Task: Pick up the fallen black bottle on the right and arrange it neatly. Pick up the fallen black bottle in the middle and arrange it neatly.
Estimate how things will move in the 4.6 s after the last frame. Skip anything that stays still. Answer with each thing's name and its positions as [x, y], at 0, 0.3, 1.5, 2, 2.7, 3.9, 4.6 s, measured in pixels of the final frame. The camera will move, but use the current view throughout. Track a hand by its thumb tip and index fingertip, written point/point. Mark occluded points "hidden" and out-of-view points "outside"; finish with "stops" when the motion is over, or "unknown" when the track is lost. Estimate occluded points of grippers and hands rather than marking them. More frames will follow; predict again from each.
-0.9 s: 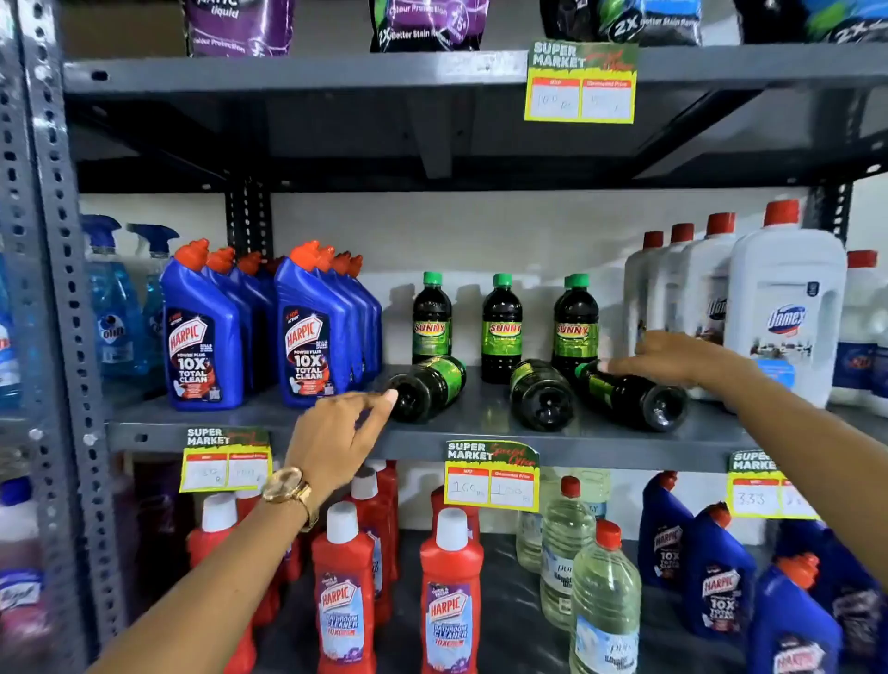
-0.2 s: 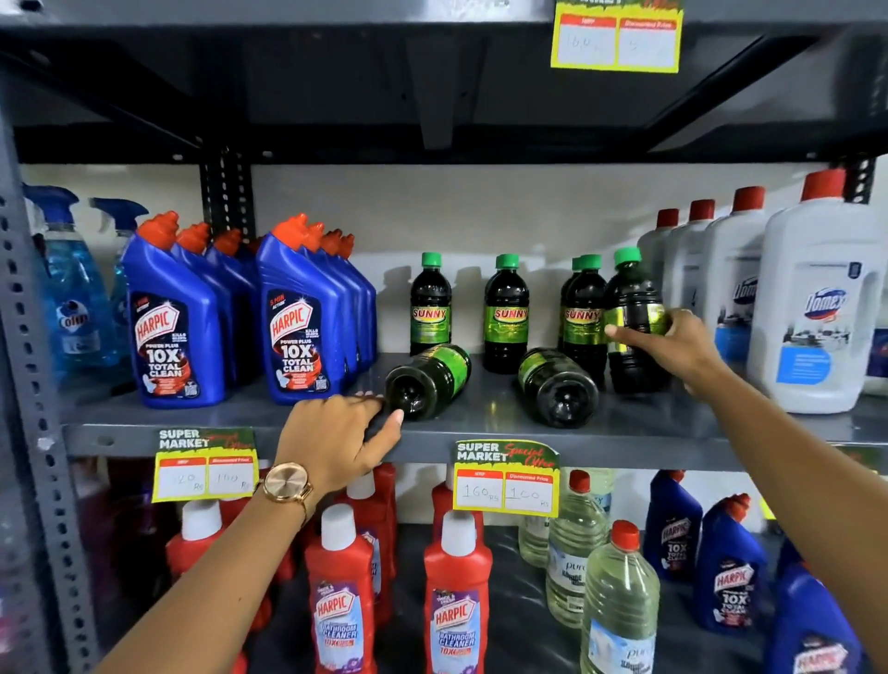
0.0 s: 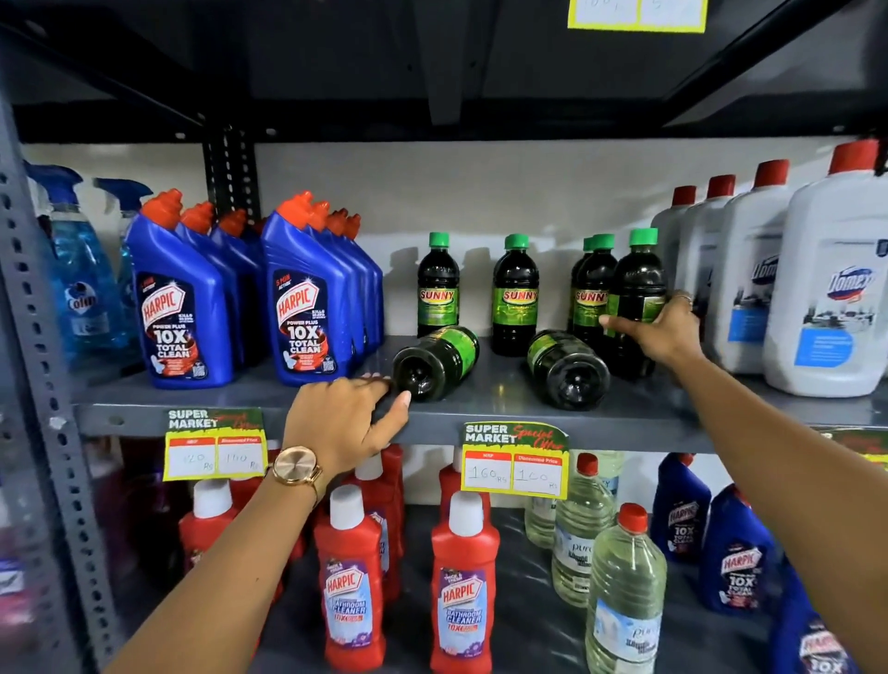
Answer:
black Sunny bottle with green cap: [566, 368] [566, 368] [566, 368] [566, 368] [534, 312] [527, 310] [523, 305]
right hand: [602, 320]/[653, 304] [599, 343]/[625, 326] [597, 355]/[629, 344] [569, 299]/[591, 341] [503, 318]/[551, 323] [502, 356]/[545, 335] [451, 292]/[496, 340]

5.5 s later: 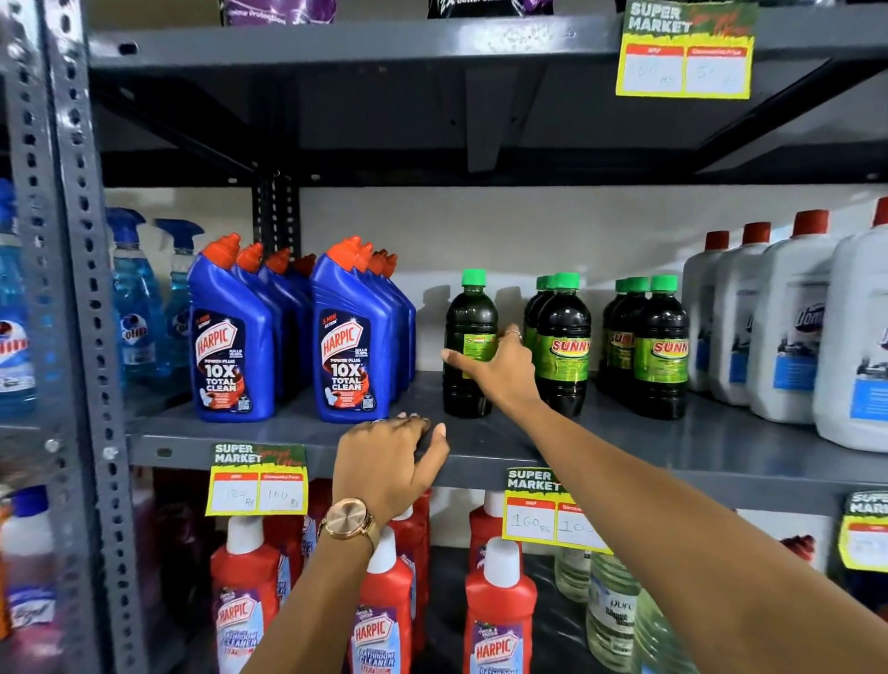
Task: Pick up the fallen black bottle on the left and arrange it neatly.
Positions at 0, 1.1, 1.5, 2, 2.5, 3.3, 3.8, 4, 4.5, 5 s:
left hand: [438, 423]/[421, 448] [435, 423]/[420, 443] [439, 420]/[410, 440] [492, 398]/[455, 377] [486, 390]/[457, 376] [487, 392]/[458, 379] [486, 392]/[458, 380] [486, 399]/[431, 366] [590, 438]/[533, 436] [596, 431]/[538, 409]
right hand: [439, 353]/[489, 340] [445, 383]/[478, 359] [470, 398]/[505, 400] [538, 401]/[575, 387] [532, 393]/[577, 378] [531, 396]/[577, 382] [532, 406]/[580, 382] [532, 394]/[573, 385] [637, 402]/[687, 391] [621, 392]/[674, 386]

